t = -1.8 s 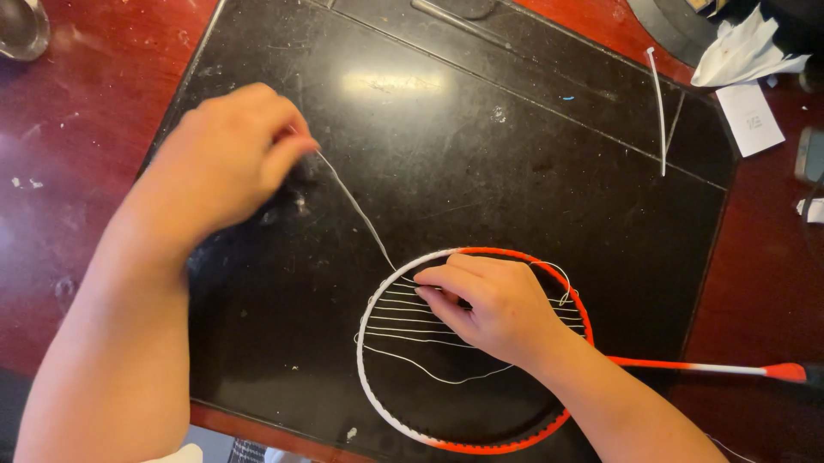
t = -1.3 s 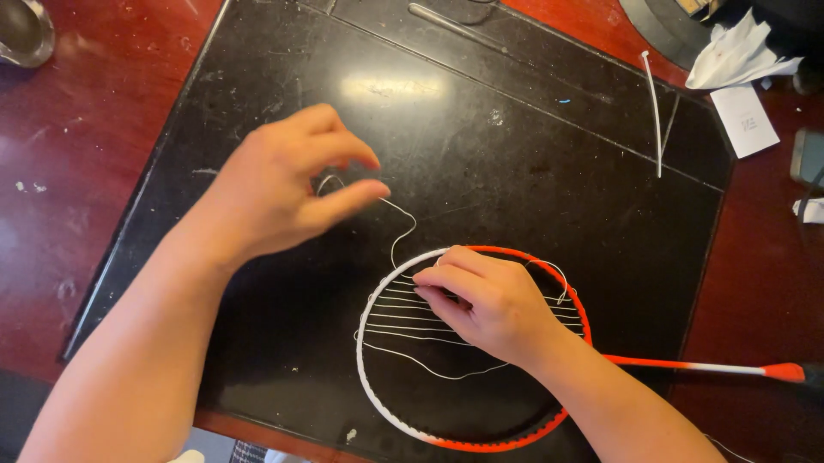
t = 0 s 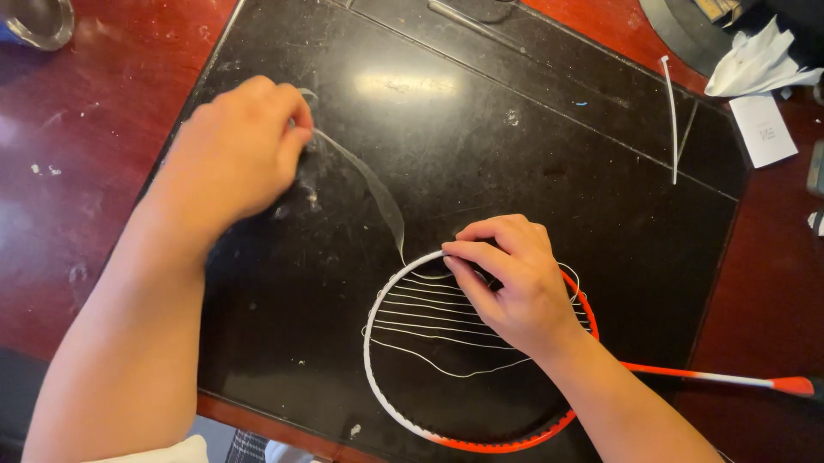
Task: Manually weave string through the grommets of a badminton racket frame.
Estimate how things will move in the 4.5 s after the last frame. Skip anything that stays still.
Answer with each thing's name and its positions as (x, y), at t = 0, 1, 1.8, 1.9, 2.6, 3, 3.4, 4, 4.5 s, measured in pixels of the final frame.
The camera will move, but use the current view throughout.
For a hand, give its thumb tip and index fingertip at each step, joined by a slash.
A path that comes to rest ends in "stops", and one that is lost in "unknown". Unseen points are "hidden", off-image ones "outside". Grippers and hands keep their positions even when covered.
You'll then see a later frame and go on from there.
red and white badminton racket: (600, 363) (598, 364) (606, 362) (617, 367) (617, 367) (623, 377) (626, 370) (632, 370) (634, 374)
white racket string: (431, 313) (428, 315) (429, 303) (462, 306) (497, 317) (485, 319) (492, 311) (491, 298) (451, 298)
left hand: (310, 143)/(306, 139) (391, 265)/(393, 260) (316, 143)/(308, 141) (314, 140)/(306, 138) (412, 275)/(434, 256) (390, 271)/(394, 265) (346, 254)/(350, 248) (269, 85)/(280, 64) (455, 248)/(433, 238)
right hand: (450, 261)/(451, 247) (441, 273)/(445, 260) (453, 281)/(462, 258) (525, 251)/(528, 227) (632, 301)/(620, 286) (602, 318)/(605, 295) (607, 312)/(604, 294) (613, 313)/(615, 286) (452, 337)/(465, 287)

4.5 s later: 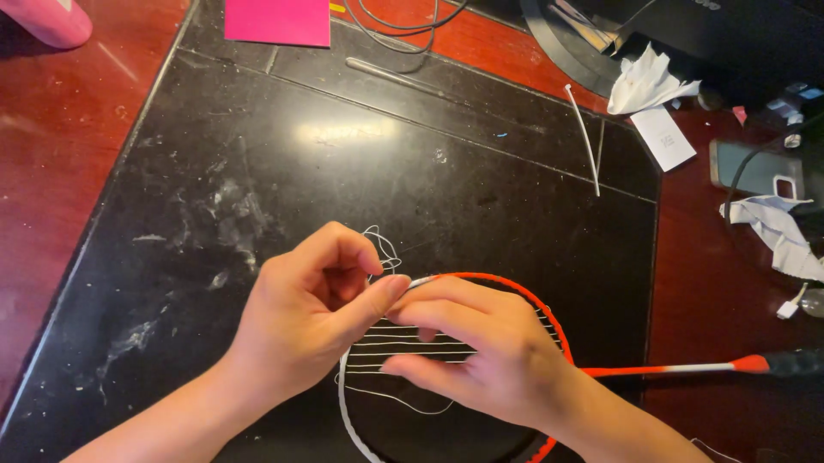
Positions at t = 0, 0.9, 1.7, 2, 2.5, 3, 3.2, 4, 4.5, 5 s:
white racket string: (393, 328) (396, 312) (394, 331) (394, 334) (406, 330) (452, 333) (457, 330) stops
left hand: (391, 281)/(370, 275) (351, 276)/(370, 248) (375, 282)/(393, 219) (378, 277)/(385, 219) (390, 284)/(390, 271) (394, 291)/(395, 274) stops
right hand: (398, 365)/(402, 316) (418, 264)/(411, 249) (394, 288)/(391, 268) (395, 280)/(398, 270) (418, 278)/(420, 269) (587, 352)/(578, 339) (597, 380)/(587, 367) (587, 361)/(580, 348) (580, 350)/(574, 340) (573, 342)/(569, 332)

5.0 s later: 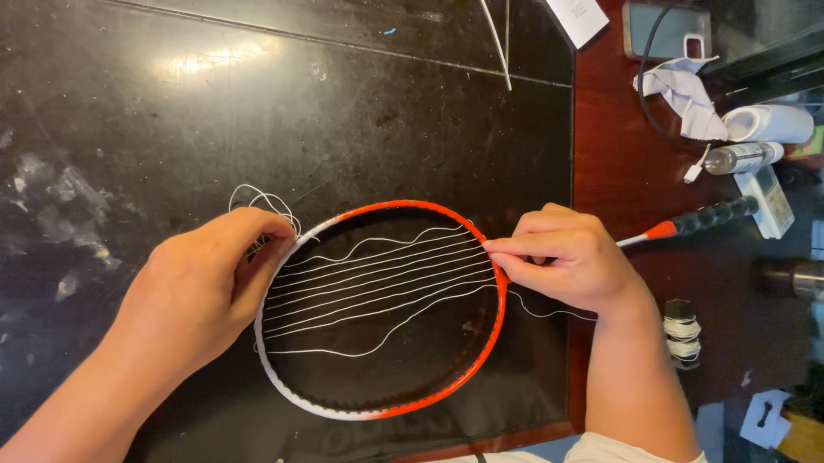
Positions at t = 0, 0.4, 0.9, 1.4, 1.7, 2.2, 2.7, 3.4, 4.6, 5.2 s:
red and white badminton racket: (502, 278) (501, 279) (502, 283) (504, 298) (514, 296) (515, 289) stops
white racket string: (371, 280) (370, 281) (370, 283) (360, 301) (358, 307) (343, 305) stops
left hand: (286, 252)/(284, 230) (285, 253)/(283, 233) (280, 253)/(275, 231) (277, 251)/(274, 242) (282, 258)/(279, 251) (278, 260)/(276, 254) (275, 259)/(273, 253) (278, 261)/(276, 257) (277, 265)/(277, 257) (280, 270)/(280, 260)
right hand: (497, 260)/(490, 250) (489, 252)/(480, 239) (482, 247)/(474, 221) (430, 232)/(427, 211) (451, 231)/(449, 214) (460, 227)/(460, 208) stops

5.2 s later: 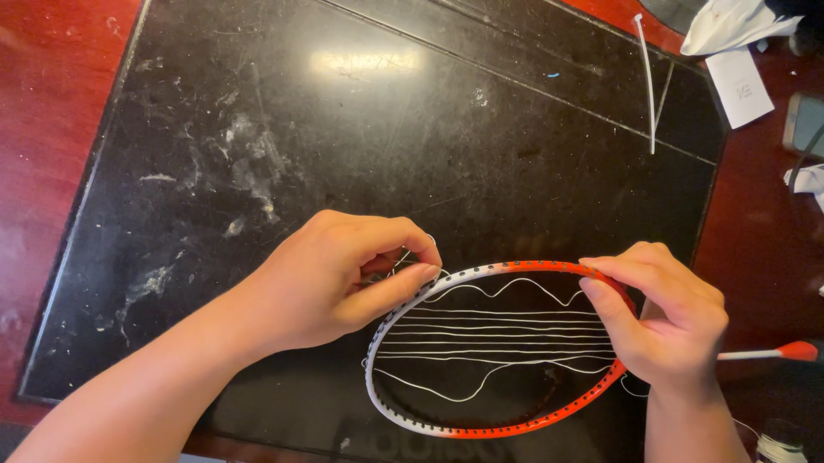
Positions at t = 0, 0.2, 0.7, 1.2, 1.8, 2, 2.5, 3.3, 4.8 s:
white racket string: (476, 332) (477, 332) (477, 333) (477, 332) (478, 333) (477, 333) (478, 334) (479, 334) (435, 327)
left hand: (427, 277)/(425, 266) (430, 276)/(427, 267) (428, 280)/(424, 272) (431, 282)/(426, 273) (428, 279)/(423, 273) (429, 280)/(424, 274) (430, 279)/(424, 275) (432, 283)/(423, 278) (441, 278)/(440, 275)
right hand: (586, 280)/(597, 259) (586, 280)/(597, 259) (587, 280)/(597, 261) (585, 280)/(597, 261) (586, 282)/(597, 262) (587, 282)/(597, 262) (586, 282)/(596, 262) (586, 281)/(598, 263) (451, 295)/(462, 287)

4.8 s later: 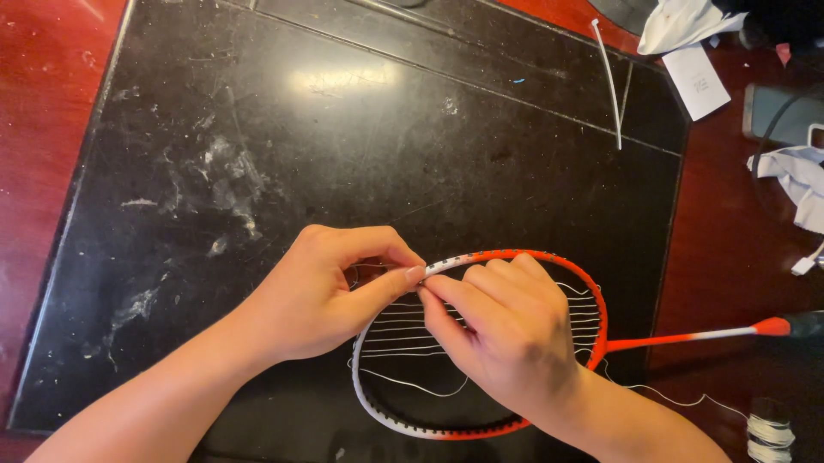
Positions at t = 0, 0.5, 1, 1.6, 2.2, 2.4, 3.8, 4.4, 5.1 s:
red and white badminton racket: (603, 346) (598, 352) (605, 343) (597, 347) (570, 331) (582, 333) stops
white racket string: (412, 324) (452, 320) (463, 304) (454, 297) (498, 298) (385, 271) (394, 270) stops
left hand: (414, 276)/(415, 274) (416, 285)/(422, 252) (404, 276)/(407, 259) (396, 267)/(398, 252) (489, 299)/(524, 237) (524, 303)/(552, 274) (528, 278)/(516, 276) stops
right hand: (425, 293)/(434, 283) (513, 298)/(517, 292) (583, 293)/(576, 284) (733, 253)/(723, 257) (564, 290)/(561, 289) (561, 290)/(562, 290) (546, 283)/(549, 257) stops

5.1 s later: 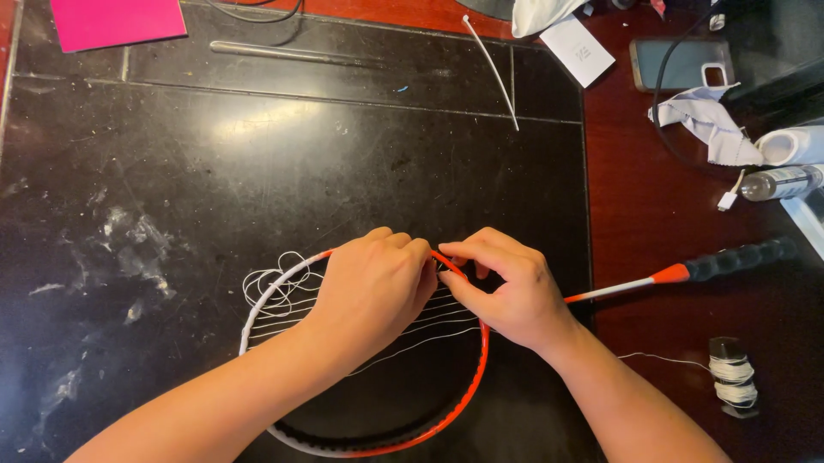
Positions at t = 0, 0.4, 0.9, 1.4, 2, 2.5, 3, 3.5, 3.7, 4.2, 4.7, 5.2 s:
white racket string: (292, 297) (418, 309) (397, 298) (399, 304) (395, 311) stops
left hand: (428, 269)/(414, 271) (435, 264)/(413, 254) (389, 252)/(384, 243) (386, 261)/(392, 250) (388, 266)/(392, 246) (390, 260)/(390, 245) (389, 260)/(389, 247) (389, 261)/(389, 248) (390, 262)/(390, 249) (386, 261)/(389, 247) (381, 263)/(380, 253) (388, 262)/(385, 252)
right hand: (449, 277)/(442, 247) (451, 247)/(439, 235) (480, 220)/(472, 225) (569, 162)/(558, 160) (428, 237)/(424, 231) (419, 240)/(416, 235) (420, 240)/(418, 234) (420, 240)/(418, 234) (420, 241)/(418, 235) (419, 242)/(411, 236) (417, 240)/(414, 237) (419, 251)/(408, 246)

